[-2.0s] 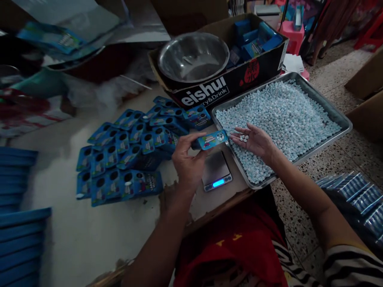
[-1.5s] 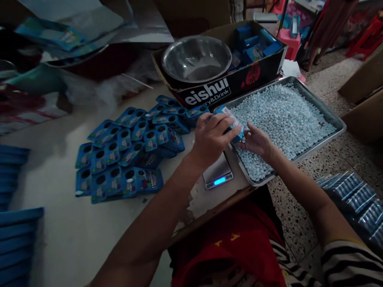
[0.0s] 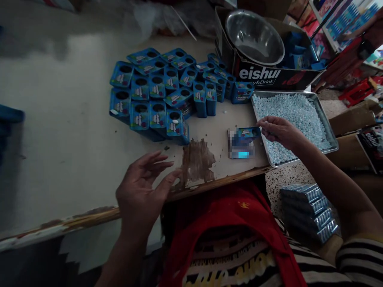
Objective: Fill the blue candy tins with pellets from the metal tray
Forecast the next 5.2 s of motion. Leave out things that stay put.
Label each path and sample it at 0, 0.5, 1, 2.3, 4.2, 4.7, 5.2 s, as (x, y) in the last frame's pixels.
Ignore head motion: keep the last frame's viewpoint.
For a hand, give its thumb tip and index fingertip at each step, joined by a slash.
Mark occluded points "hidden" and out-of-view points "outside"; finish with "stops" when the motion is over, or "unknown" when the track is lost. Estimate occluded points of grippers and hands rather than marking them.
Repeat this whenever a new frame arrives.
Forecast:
blue candy tin: (177, 127) (177, 127) (177, 127) (177, 127) (177, 127) (177, 127) (241, 136)
left hand: (179, 172)/(161, 153) (180, 171)/(167, 159) (189, 171)/(180, 159) (246, 142)/(245, 126) unknown
right hand: (256, 123)/(259, 127) (252, 127)/(257, 131) (250, 133)/(251, 131) (255, 131)/(249, 129) (289, 119)/(294, 125) (282, 100)/(265, 110) (280, 101)/(265, 109)

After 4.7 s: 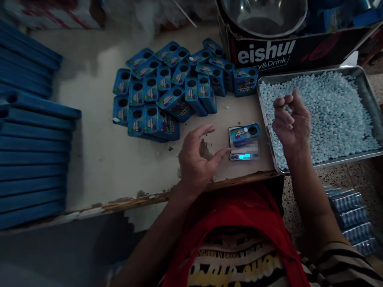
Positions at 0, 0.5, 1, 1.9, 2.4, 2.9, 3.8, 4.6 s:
left hand: (227, 147)/(212, 125) (243, 144)/(232, 127) (244, 143)/(239, 130) (251, 139)/(250, 126) (238, 143)/(234, 128) (220, 145)/(210, 129) (230, 147)/(220, 127) (222, 125)/(227, 115)
right hand: (292, 86)/(269, 103) (290, 88)/(270, 101) (298, 98)/(295, 110) (276, 98)/(258, 104) (276, 134)/(275, 122) unknown

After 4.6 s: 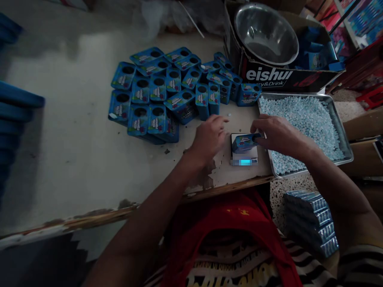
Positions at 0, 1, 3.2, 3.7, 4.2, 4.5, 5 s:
blue candy tin: (162, 123) (162, 123) (221, 134) (250, 142) stops
left hand: (225, 131)/(230, 123) (242, 122)/(245, 120) unknown
right hand: (262, 135)/(253, 134) (265, 132)/(261, 129) (224, 136)/(230, 137) (273, 144)/(275, 140) (284, 135)/(285, 138) (309, 123)/(299, 128) (306, 115)/(299, 123)

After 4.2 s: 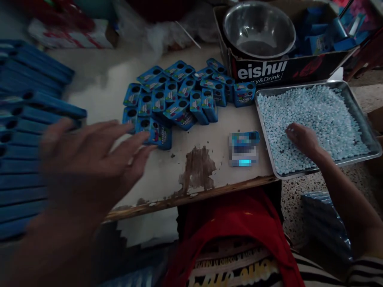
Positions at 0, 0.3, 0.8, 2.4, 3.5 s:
blue candy tin: (245, 140) (245, 140) (244, 141) (280, 126) (243, 144)
left hand: (168, 151)/(165, 139) (227, 151)/(219, 127) (243, 152)/(237, 131) (272, 128)/(281, 130) (197, 152)/(180, 136)
right hand: (286, 131)/(288, 134) (312, 114)/(302, 121) (304, 105)/(298, 116) (283, 120)/(277, 126) (257, 132)/(258, 131)

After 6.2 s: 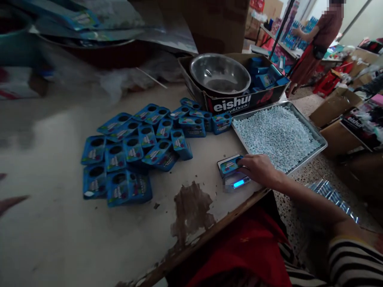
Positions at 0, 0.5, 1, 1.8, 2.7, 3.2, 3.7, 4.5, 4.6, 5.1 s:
blue candy tin: (231, 166) (233, 167) (233, 167) (233, 167) outside outside hidden hidden hidden hidden
blue candy tin: (128, 188) (128, 188) (128, 188) (128, 188) (128, 188) (132, 187) (223, 165) (233, 162) stops
right hand: (237, 170)/(237, 170) (271, 146)/(269, 141) (273, 140)/(273, 142) (265, 142)/(272, 141) (230, 157)/(228, 156) (151, 170)/(146, 176) (231, 163)/(234, 163) (262, 153)/(262, 152) (264, 150)/(264, 150) (268, 147)/(268, 145)

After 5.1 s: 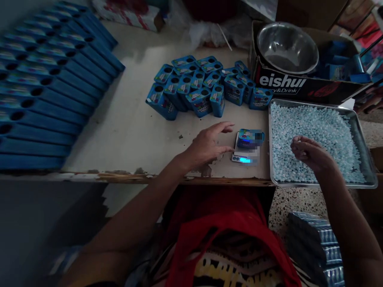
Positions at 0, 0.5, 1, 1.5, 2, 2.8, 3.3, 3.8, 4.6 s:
left hand: (233, 149)/(234, 125) (234, 150)/(234, 127) (240, 149)/(243, 127) (238, 149)/(240, 127) (237, 146)/(238, 128) (248, 131)/(245, 131) (230, 130)/(230, 127) (215, 131)/(214, 127) (246, 145)/(242, 126)
right hand: (293, 144)/(294, 143) (282, 133)/(283, 129) (269, 130)/(272, 131) (263, 139)/(256, 134) (260, 138)/(260, 133) (285, 142)/(284, 141) (260, 134)/(259, 134) (261, 131)/(262, 134) (293, 134)/(297, 139)

